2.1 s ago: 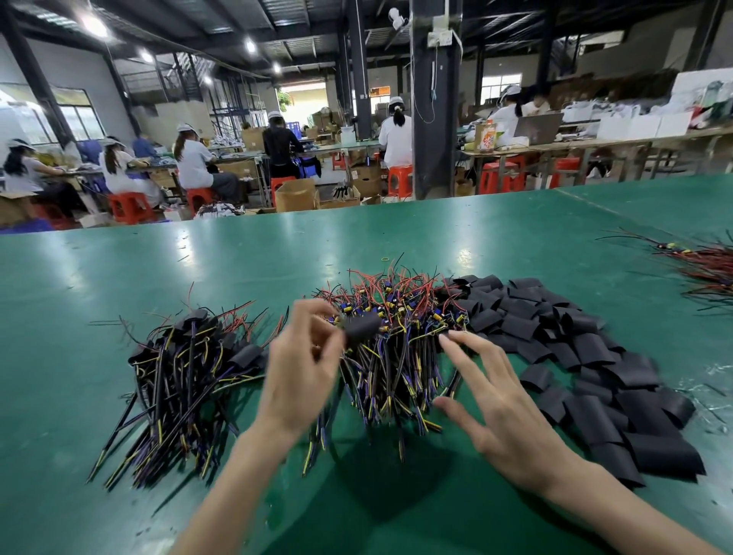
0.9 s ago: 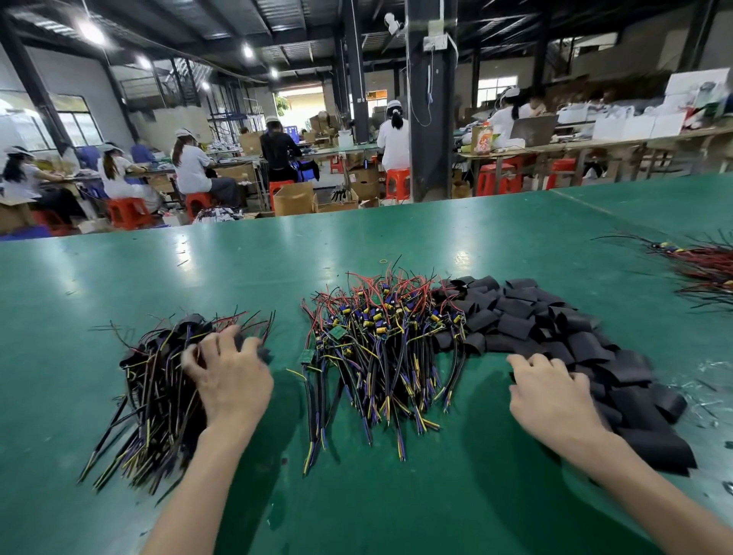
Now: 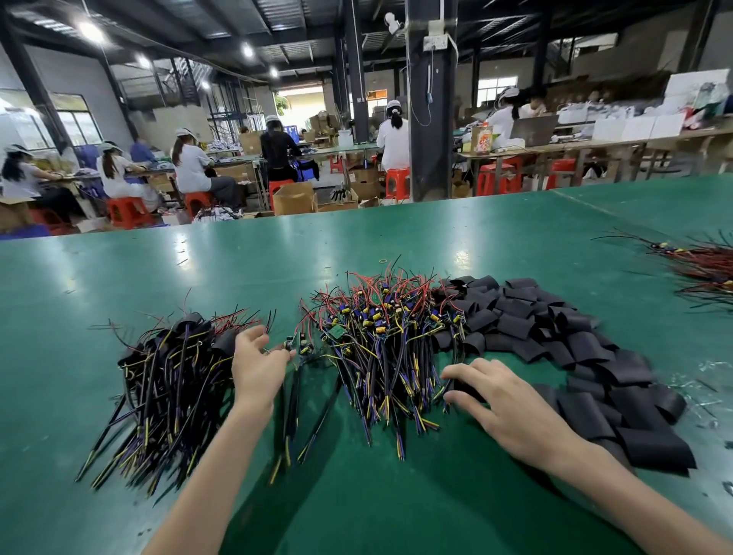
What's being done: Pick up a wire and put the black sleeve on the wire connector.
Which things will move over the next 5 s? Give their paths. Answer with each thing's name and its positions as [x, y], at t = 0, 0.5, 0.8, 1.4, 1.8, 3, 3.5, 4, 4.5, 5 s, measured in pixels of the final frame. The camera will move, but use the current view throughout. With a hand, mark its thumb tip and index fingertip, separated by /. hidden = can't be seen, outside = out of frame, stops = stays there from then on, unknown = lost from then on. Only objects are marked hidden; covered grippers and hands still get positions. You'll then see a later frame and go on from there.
wire with small circuit connector: [291, 348] [306, 350] [313, 325] [352, 363] [355, 364] [412, 390] [412, 396] [417, 391] [422, 394] [423, 397]
black sleeve: [463, 389] [465, 379] [466, 367] [476, 361] [477, 363] [442, 393] [436, 403] [446, 396] [444, 399] [441, 403]
left hand: [285, 355]/[265, 330] [311, 332]/[316, 324] [319, 335]/[330, 311] [357, 376]/[377, 359] [359, 376]/[379, 360] [408, 399]/[425, 370] [408, 407]/[427, 364] [402, 382]/[411, 375] [412, 398]/[412, 401] [418, 398]/[414, 403]
right hand: [442, 389]/[434, 371] [450, 390]/[440, 353] [454, 383]/[452, 349] [460, 378]/[465, 351] [462, 381]/[467, 354] [434, 408]/[423, 375] [439, 419]/[423, 387] [435, 409]/[428, 382] [436, 414]/[424, 379] [438, 418]/[423, 382]

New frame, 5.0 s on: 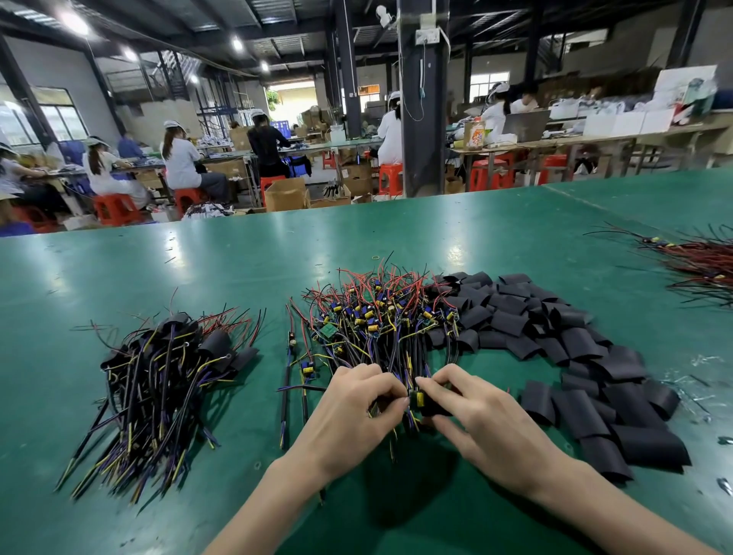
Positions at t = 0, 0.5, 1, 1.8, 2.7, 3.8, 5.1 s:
wire with small circuit connector: [415, 399] [415, 402] [409, 396] [407, 406] [176, 340] hidden hidden
black sleeve: [434, 403] [435, 407] [434, 399] [433, 403] [185, 325] hidden hidden
wire with small circuit connector: [292, 342] [292, 342] [292, 342] [292, 342] [292, 342] [278, 338] [314, 345]
left hand: [410, 399]/[406, 403] [413, 399]/[407, 405] [408, 394]/[403, 398] [416, 402]/[412, 407] [166, 365]/[165, 337] [278, 339]/[258, 343] [326, 350]/[316, 366]
right hand: [431, 418]/[416, 381] [425, 415]/[412, 381] [427, 410]/[413, 376] [434, 413]/[418, 379] [444, 389]/[451, 342] [443, 382]/[441, 350] [455, 395]/[441, 366]

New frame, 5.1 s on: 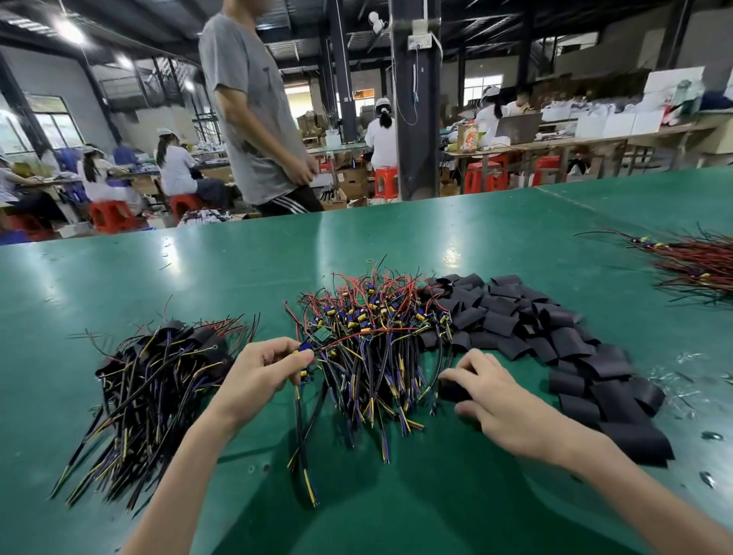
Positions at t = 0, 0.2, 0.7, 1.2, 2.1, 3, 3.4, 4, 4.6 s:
wire with small circuit connector: [304, 349] [312, 355] [320, 362] [360, 381] [392, 400] [357, 384] [172, 334] hidden hidden
black sleeve: [454, 390] [458, 368] [451, 368] [441, 380] [422, 404] [379, 379] [175, 319] [182, 333] [182, 333]
wire with small circuit connector: [301, 375] [301, 375] [301, 375] [301, 375] [301, 375] [301, 375] [301, 375] [297, 374] [266, 364]
left hand: [318, 354]/[309, 370] [318, 359]/[322, 372] [325, 365]/[324, 380] [362, 395]/[370, 383] [395, 408]/[398, 386] [355, 387]/[361, 383] [186, 371]/[169, 331] [303, 365]/[286, 367] [278, 360]/[262, 352]
right hand: [447, 396]/[432, 368] [446, 381]/[442, 354] [439, 382]/[435, 354] [439, 403]/[426, 368] [422, 420]/[405, 386] [413, 412]/[404, 363] [476, 392]/[498, 365] [458, 402]/[445, 364] [466, 406]/[478, 385]

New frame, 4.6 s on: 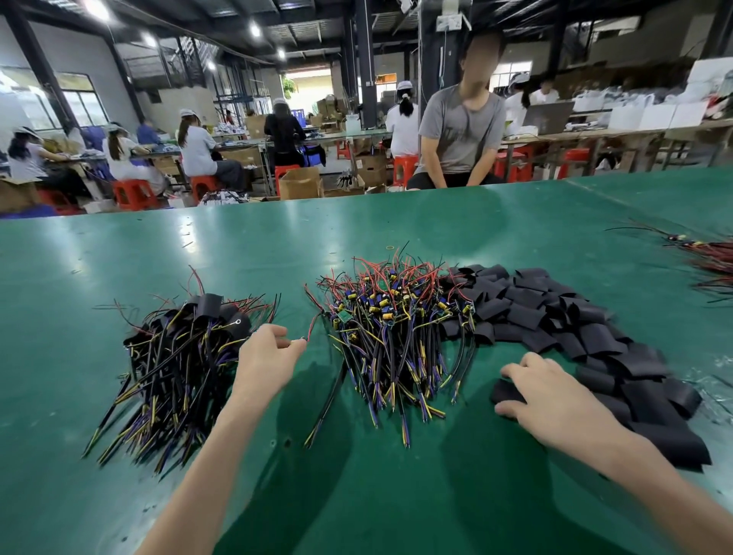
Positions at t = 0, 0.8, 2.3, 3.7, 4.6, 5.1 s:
wire with small circuit connector: [289, 342] [336, 331] [416, 377] [216, 301] hidden hidden
black sleeve: [506, 392] [483, 360] [449, 383] [225, 284] [227, 314] [227, 314]
left hand: [300, 339]/[284, 331] [347, 340]/[337, 296] [422, 387]/[424, 333] [208, 309]/[206, 301] [343, 334]/[325, 326] [352, 343]/[332, 318]
right hand: [487, 396]/[500, 375] [473, 374]/[469, 338] [448, 403]/[432, 369] [492, 360]/[480, 340] [481, 391]/[499, 375] [477, 398]/[466, 372]

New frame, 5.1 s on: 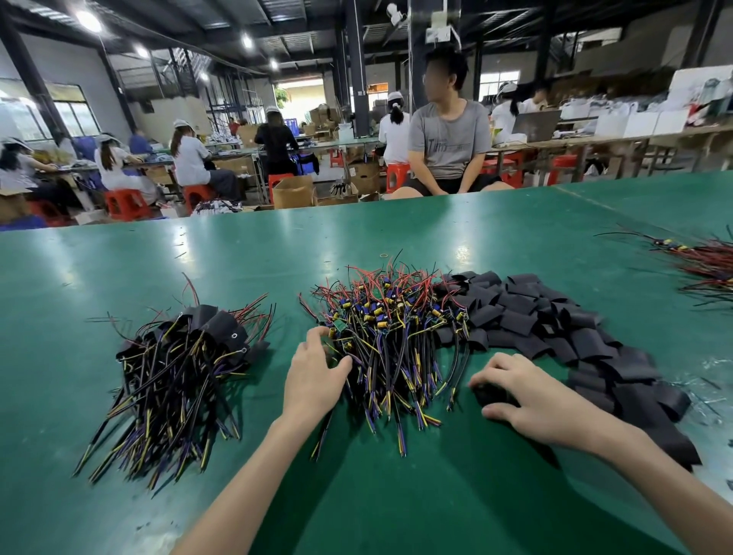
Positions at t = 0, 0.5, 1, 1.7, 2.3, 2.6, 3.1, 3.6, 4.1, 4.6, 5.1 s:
wire with small circuit connector: [330, 343] [325, 337] [275, 276] [333, 331] [347, 336] [349, 341] [349, 350] [349, 353] [386, 357] [415, 379] [417, 385]
black sleeve: [493, 395] [484, 395] [481, 392] [485, 366] [471, 365] [470, 361] [474, 357] [474, 360] [463, 372] [444, 384] [441, 388]
left hand: [348, 352]/[327, 327] [336, 348]/[334, 313] [274, 292]/[272, 284] [340, 341]/[342, 323] [350, 343]/[355, 333] [349, 346]/[357, 337] [351, 357]/[361, 343] [351, 358]/[361, 347] [394, 368]/[401, 346] [419, 388]/[422, 364] [413, 393]/[426, 366]
right hand: [472, 405]/[461, 379] [461, 402]/[456, 380] [461, 399]/[453, 366] [474, 381]/[471, 351] [460, 385]/[461, 359] [459, 383]/[461, 357] [464, 374]/[466, 348] [464, 381]/[459, 348] [462, 393]/[452, 354] [437, 402]/[439, 374] [437, 404]/[438, 379]

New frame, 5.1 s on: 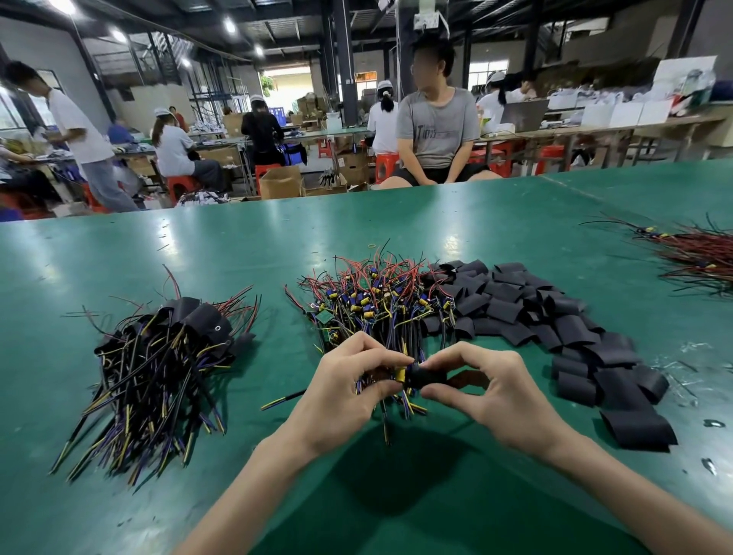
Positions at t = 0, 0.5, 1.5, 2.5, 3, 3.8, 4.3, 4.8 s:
wire with small circuit connector: [403, 374] [399, 381] [334, 333] hidden hidden hidden hidden hidden
black sleeve: [427, 377] [423, 385] [356, 331] [205, 318] stops
wire with small circuit connector: hidden hidden hidden [319, 310] [326, 307] [333, 226] [341, 316] [333, 363]
black sleeve: hidden hidden hidden [502, 307] [502, 307] [490, 313] [472, 318] [449, 332]
left hand: [400, 382]/[412, 355] [398, 377]/[405, 335] [333, 331]/[348, 317] [325, 306]/[319, 325] [330, 299]/[326, 295] [340, 222]/[319, 213] [341, 317]/[351, 313] [342, 362]/[349, 364]
right hand: [423, 392]/[424, 368] [416, 401]/[422, 381] [419, 372]/[419, 347] [500, 336]/[492, 300] [501, 339]/[487, 301] [491, 333]/[484, 299] [469, 332]/[465, 290] [439, 348]/[437, 308]

